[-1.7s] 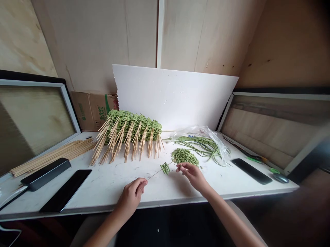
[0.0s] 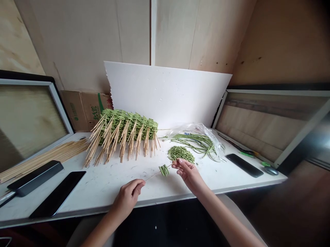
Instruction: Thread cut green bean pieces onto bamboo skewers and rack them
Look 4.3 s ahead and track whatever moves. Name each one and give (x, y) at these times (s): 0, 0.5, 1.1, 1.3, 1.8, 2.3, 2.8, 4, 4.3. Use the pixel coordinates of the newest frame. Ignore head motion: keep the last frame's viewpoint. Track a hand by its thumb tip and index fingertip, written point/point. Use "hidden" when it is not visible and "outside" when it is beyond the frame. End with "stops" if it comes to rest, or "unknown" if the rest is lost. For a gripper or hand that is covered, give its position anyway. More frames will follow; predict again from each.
cut green bean piece: (177, 163) (176, 163) (176, 163) (176, 164) (175, 163) (175, 162) (177, 164) (168, 168) (166, 166)
right hand: (180, 160)/(176, 161) (180, 161)/(177, 160) (178, 162)/(176, 162) (178, 163)/(175, 163) (176, 165)/(174, 165) (177, 164)/(175, 165) (177, 164)/(176, 166) (174, 166)/(170, 169) (190, 155)/(182, 157)

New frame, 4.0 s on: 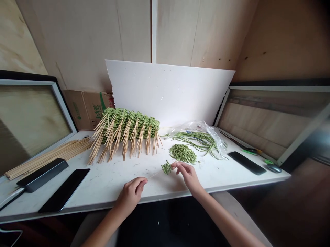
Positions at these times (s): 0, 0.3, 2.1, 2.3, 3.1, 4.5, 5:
bamboo skewer with green bean pieces: (161, 170) (162, 168) (158, 167) (158, 167) (159, 162) (158, 164) (141, 166)
long green bean: hidden hidden hidden hidden hidden (196, 116) (202, 103)
cut green bean piece: (170, 166) (168, 164) (166, 162) (166, 162) (165, 159) (165, 160) (149, 163)
left hand: (144, 182)/(146, 184) (144, 182)/(145, 183) (141, 181)/(145, 183) (141, 181)/(145, 182) (143, 178)/(146, 180) (142, 180)/(145, 181) (127, 173)/(129, 178)
right hand: (176, 163)/(172, 167) (191, 153)/(184, 155) (182, 139)/(183, 137) (183, 139)/(183, 137) unknown

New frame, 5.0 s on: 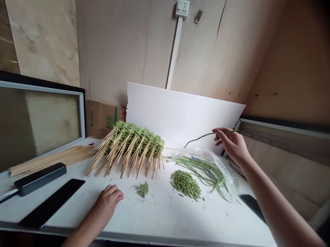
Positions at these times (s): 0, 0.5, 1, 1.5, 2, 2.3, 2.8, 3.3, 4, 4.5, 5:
bamboo skewer with green bean pieces: (137, 191) hidden hidden hidden hidden hidden hidden (116, 203) stops
long green bean: (211, 134) (173, 171) (149, 183) (132, 183) (143, 197) (142, 197) (140, 198) (135, 194) (140, 197) (143, 205) (138, 206)
snapped green bean segment: hidden hidden hidden hidden hidden hidden (172, 197) (165, 201) (166, 208) stops
left hand: (121, 195)/(122, 202) (150, 183)/(152, 172) (155, 182)/(159, 182) (145, 182)/(154, 187) (161, 192)/(164, 196) (158, 197)/(164, 209) (160, 194)/(164, 205) (157, 189)/(163, 185) (158, 193)/(161, 194) (158, 204)/(164, 214) (158, 201)/(162, 210)
right hand: (216, 130)/(212, 133) (183, 173)/(175, 168) (173, 192)/(172, 185) (172, 195)/(166, 191) (167, 197)/(164, 195) (168, 201)/(164, 209) (172, 198)/(170, 199) (165, 196)/(167, 201) (166, 196)/(167, 193) (164, 201)/(164, 210) (164, 206)/(164, 204)

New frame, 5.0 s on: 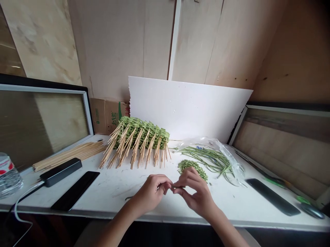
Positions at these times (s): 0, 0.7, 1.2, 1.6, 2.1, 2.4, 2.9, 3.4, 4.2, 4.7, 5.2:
long green bean: (151, 191) (156, 188) (152, 178) (157, 181) (159, 179) (155, 182) (157, 189) (150, 184) (155, 177) stops
left hand: (168, 185)/(173, 193) (172, 184)/(173, 193) (163, 171)/(169, 168) (169, 181)/(171, 173) (169, 178)/(172, 177) (172, 182)/(176, 181) (167, 189)/(174, 198) (168, 179)/(170, 183) (162, 176)/(168, 177) stops
right hand: (174, 189)/(174, 187) (177, 185)/(175, 189) (172, 187)/(173, 190) (174, 183)/(171, 179) (178, 180)/(177, 177) (177, 183)/(175, 183) (177, 191)/(176, 194) (171, 188)/(173, 188) (171, 222)/(176, 218) outside unknown

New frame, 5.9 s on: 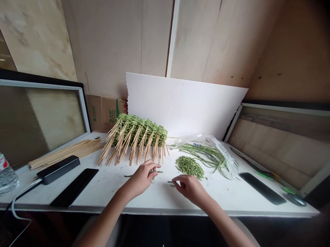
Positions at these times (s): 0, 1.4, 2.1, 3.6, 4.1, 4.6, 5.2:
long green bean: (144, 174) (155, 178) (150, 178) (160, 179) (163, 187) (166, 195) (159, 186)
left hand: (158, 171)/(162, 169) (167, 180)/(172, 186) (163, 173)/(168, 174) (167, 179)/(172, 183) (170, 188)/(175, 193) (177, 185)/(173, 193) (168, 168)/(171, 175)
right hand: (175, 184)/(171, 185) (174, 177)/(171, 183) (173, 178)/(172, 181) (174, 176)/(170, 179) (176, 182)/(174, 187) (178, 180)/(175, 185) (172, 177)/(173, 178)

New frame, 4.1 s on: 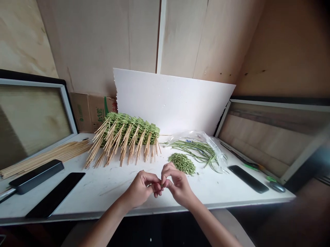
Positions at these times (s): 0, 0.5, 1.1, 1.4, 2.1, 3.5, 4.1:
long green bean: (153, 186) (156, 195) (149, 186) (148, 184) (156, 176) (159, 183) (160, 186)
left hand: (161, 187)/(165, 192) (168, 183)/(163, 192) (158, 167)/(162, 173) (158, 168)/(160, 167) (159, 176)/(163, 175) (165, 180)/(161, 194) (168, 189)/(160, 195)
right hand: (166, 181)/(164, 185) (167, 179)/(165, 183) (164, 175)/(165, 176) (166, 172)/(166, 176) (165, 173)/(165, 172) (166, 177)/(166, 183) (166, 181)/(163, 185)

